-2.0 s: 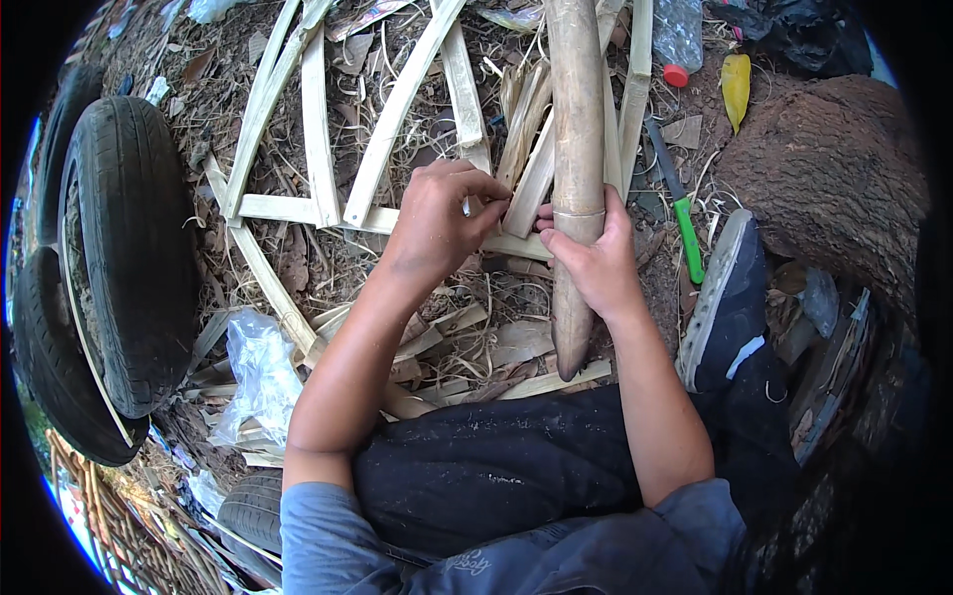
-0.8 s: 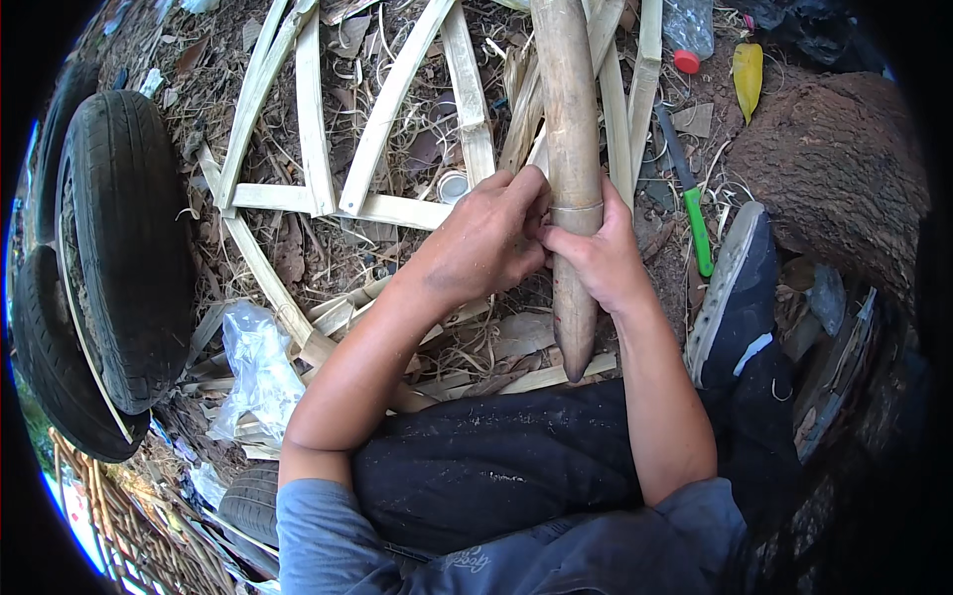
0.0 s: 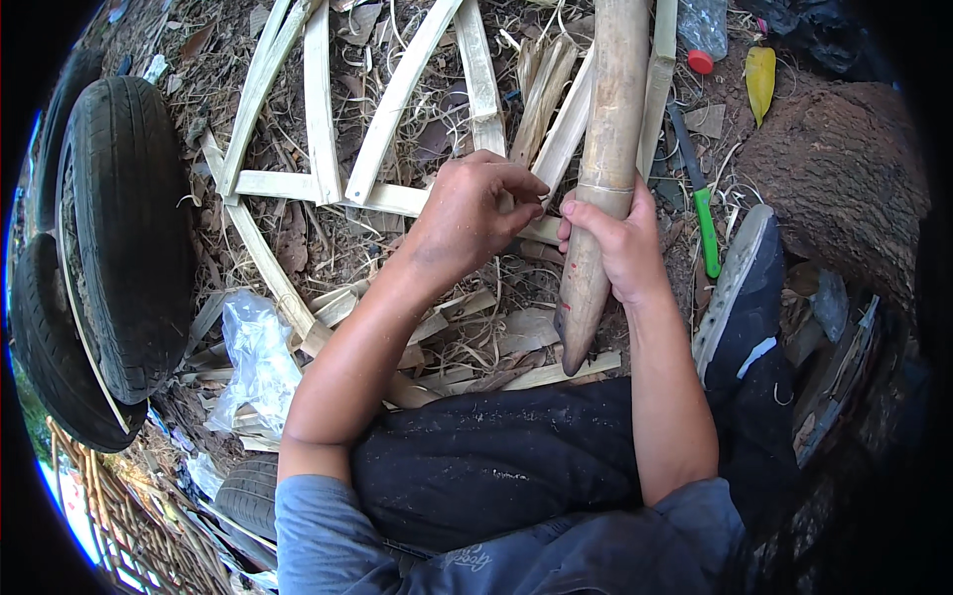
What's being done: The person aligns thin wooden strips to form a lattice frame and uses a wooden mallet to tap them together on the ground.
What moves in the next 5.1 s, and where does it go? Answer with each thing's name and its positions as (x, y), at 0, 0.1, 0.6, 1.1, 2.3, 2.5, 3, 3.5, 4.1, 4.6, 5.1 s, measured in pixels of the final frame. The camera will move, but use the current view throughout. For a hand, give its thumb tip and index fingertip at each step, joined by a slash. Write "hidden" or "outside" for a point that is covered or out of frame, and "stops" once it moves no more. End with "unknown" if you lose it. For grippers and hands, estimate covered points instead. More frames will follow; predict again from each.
thick wooden mallet stick: (614, 137) (614, 140) (636, 179) (630, 184) (592, 153) (588, 152) (572, 145) (569, 146) (570, 147) (656, 227) (612, 296)
left hand: (529, 208)/(540, 185) (532, 207)/(538, 188) (530, 210)/(527, 195) stops
right hand: (562, 204)/(580, 164) (570, 207)/(586, 168) (601, 264)/(616, 210) (598, 275)/(612, 221) (556, 208)/(571, 178) (549, 203)/(570, 175) (535, 202)/(564, 166) (532, 202)/(562, 161) (532, 199)/(561, 160) (622, 308)/(646, 265) (643, 426)/(675, 381)

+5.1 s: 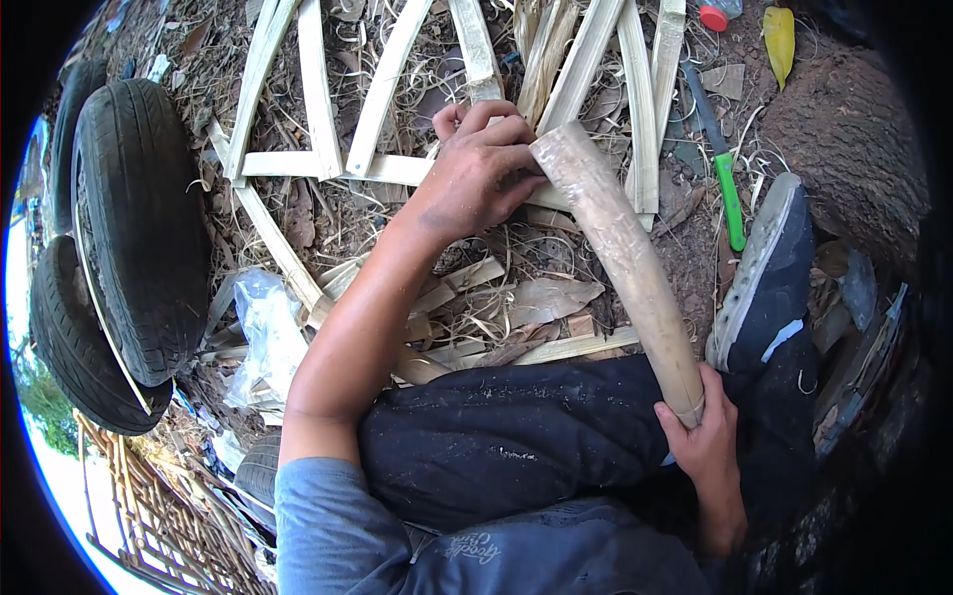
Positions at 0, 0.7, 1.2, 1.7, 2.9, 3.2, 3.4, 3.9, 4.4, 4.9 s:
thick wooden mallet stick: (633, 268) (680, 264) (672, 266) (663, 269) (690, 249) (681, 249) (663, 247) (651, 276) (659, 276) (650, 282)
left hand: (535, 184)/(536, 167) (535, 187)/(538, 169) (546, 185)/(539, 175) (541, 189)/(539, 173) (561, 189)/(549, 185) (552, 187)/(539, 189) stops
right hand: (661, 409)/(696, 362) (676, 423)/(711, 375) (695, 421)/(727, 368) (680, 428)/(716, 374) (691, 412)/(724, 359) (684, 407)/(716, 356) (671, 403)/(707, 353) (664, 422)/(700, 371) stops

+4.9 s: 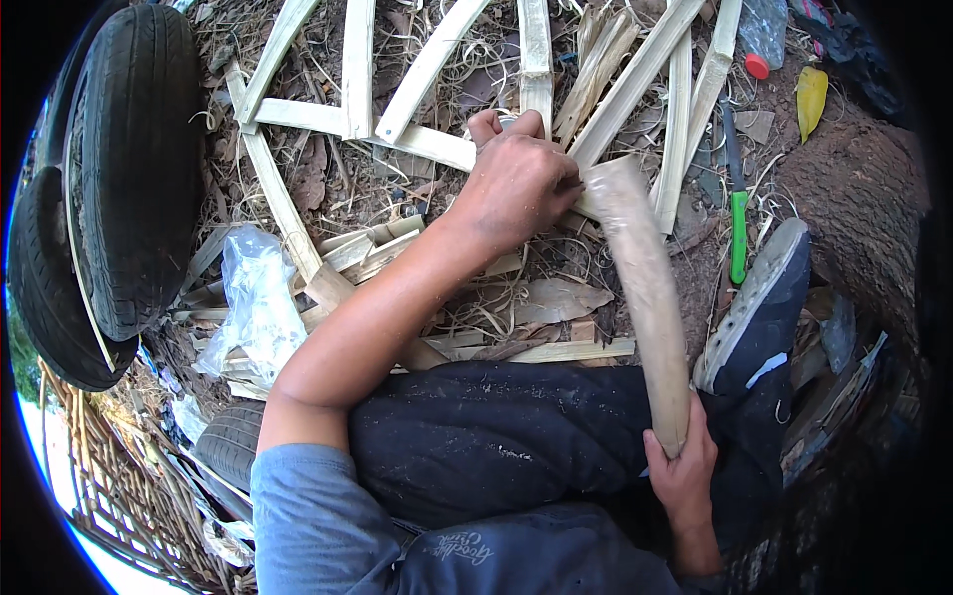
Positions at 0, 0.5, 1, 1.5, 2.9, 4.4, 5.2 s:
thick wooden mallet stick: (652, 297) (651, 294) (682, 278) (652, 112) (674, 301) (719, 340) (720, 294)
thin pale bamboo strip: (633, 79) (633, 79) (633, 79) (633, 79) (649, 58) (648, 70) (645, 73)
left hand: (572, 192)/(562, 187) (566, 193)/(560, 183) (560, 193)/(569, 170) (550, 179)/(576, 161) (584, 156)/(566, 134) (554, 183)/(560, 156) (547, 212)/(545, 195)
right hand: (649, 438)/(689, 391) (649, 432)/(685, 387) (652, 419)/(689, 376) (607, 177)/(653, 136) (666, 439)/(703, 393) (679, 444)/(714, 412) (577, 235)/(584, 206)

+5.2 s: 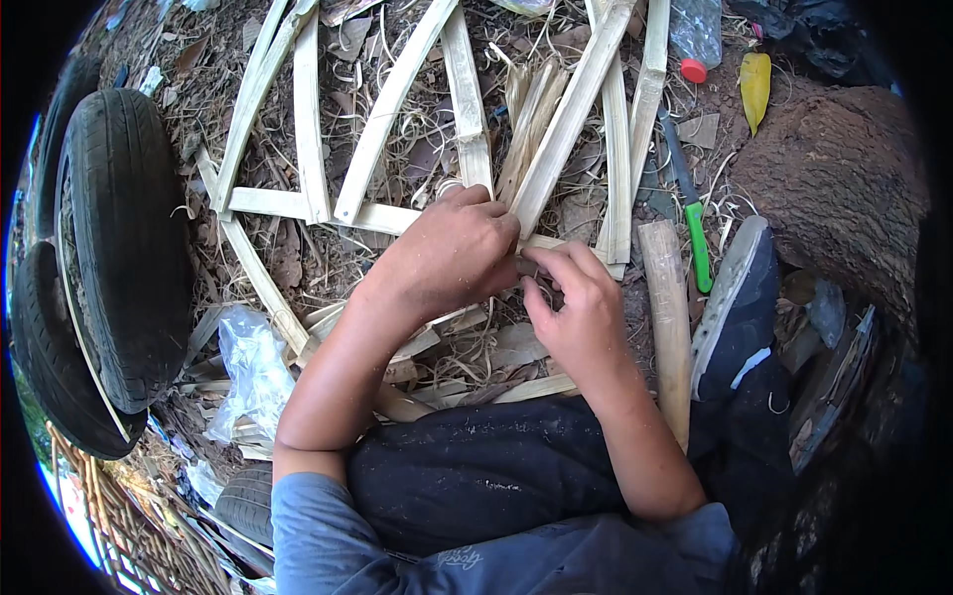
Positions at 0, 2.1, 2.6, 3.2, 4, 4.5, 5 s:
thin pale bamboo strip: (569, 116) (548, 143) stops
left hand: (502, 264)/(497, 248) (505, 236)/(501, 224) (505, 230)/(505, 224) (502, 229)/(502, 224) (505, 232)/(497, 223) (500, 235)/(495, 227) (506, 228)/(510, 215)
right hand: (532, 281)/(533, 254) (523, 230)/(523, 222) (530, 232)/(528, 218) (531, 229)/(534, 217) (512, 215)/(537, 222) (530, 230)/(535, 226) (527, 222)/(522, 215)

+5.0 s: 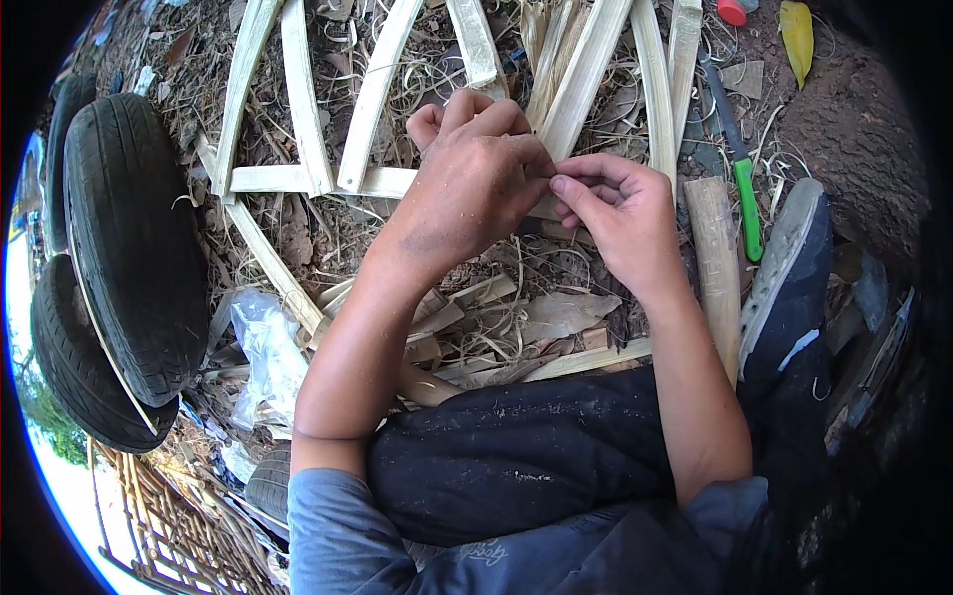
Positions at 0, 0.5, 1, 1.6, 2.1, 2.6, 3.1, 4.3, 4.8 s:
thick wooden mallet stick: (721, 286) (721, 286) (721, 286) (721, 286) (721, 286) (721, 286) hidden (675, 266) (669, 267)
left hand: (537, 187)/(540, 171) (530, 183)/(533, 166) (533, 185)/(525, 173) (535, 188)/(526, 176) (527, 188)/(520, 176) (523, 188)/(522, 169) (530, 188)/(520, 179) (541, 194)/(531, 184) (537, 193)/(529, 184)
right hand: (560, 179)/(554, 171) (562, 177)/(562, 165) (563, 184)/(557, 167) (539, 161)/(564, 174) (531, 164)/(558, 173) (532, 168)/(557, 172) (630, 210)/(657, 217) (669, 424)/(706, 361) (674, 422)/(713, 359)

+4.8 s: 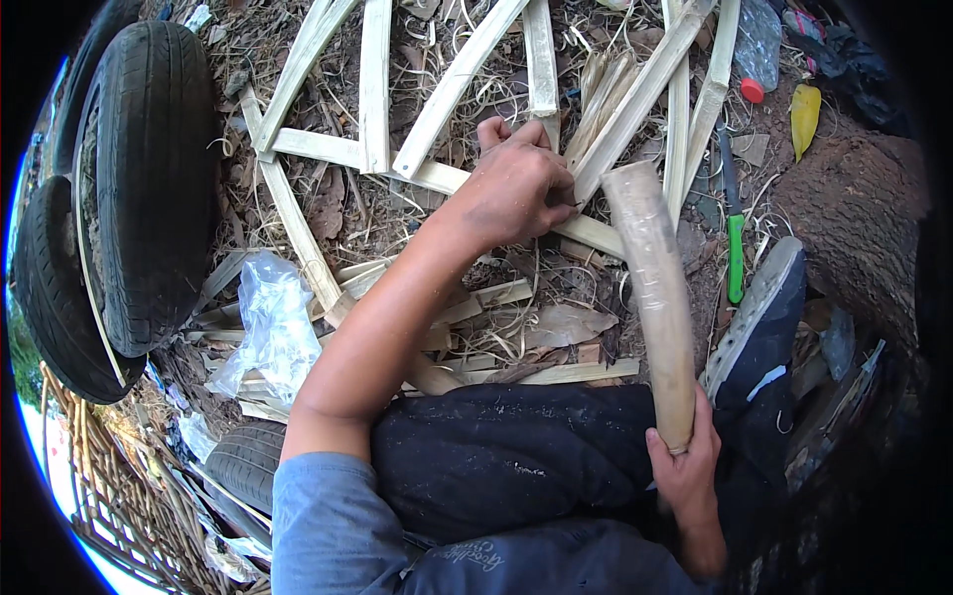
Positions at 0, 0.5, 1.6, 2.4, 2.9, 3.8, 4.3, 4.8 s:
thick wooden mallet stick: (661, 297) (646, 306) (695, 291) (658, 295) (662, 292) (669, 288) (679, 302) (642, 307)
right hand: (653, 435)/(692, 380) (652, 433)/(688, 378) (676, 438)/(714, 380) (668, 439)/(705, 378) (674, 438)/(708, 373) (662, 423)/(699, 364) (654, 439)/(691, 382) (651, 441)/(689, 382)

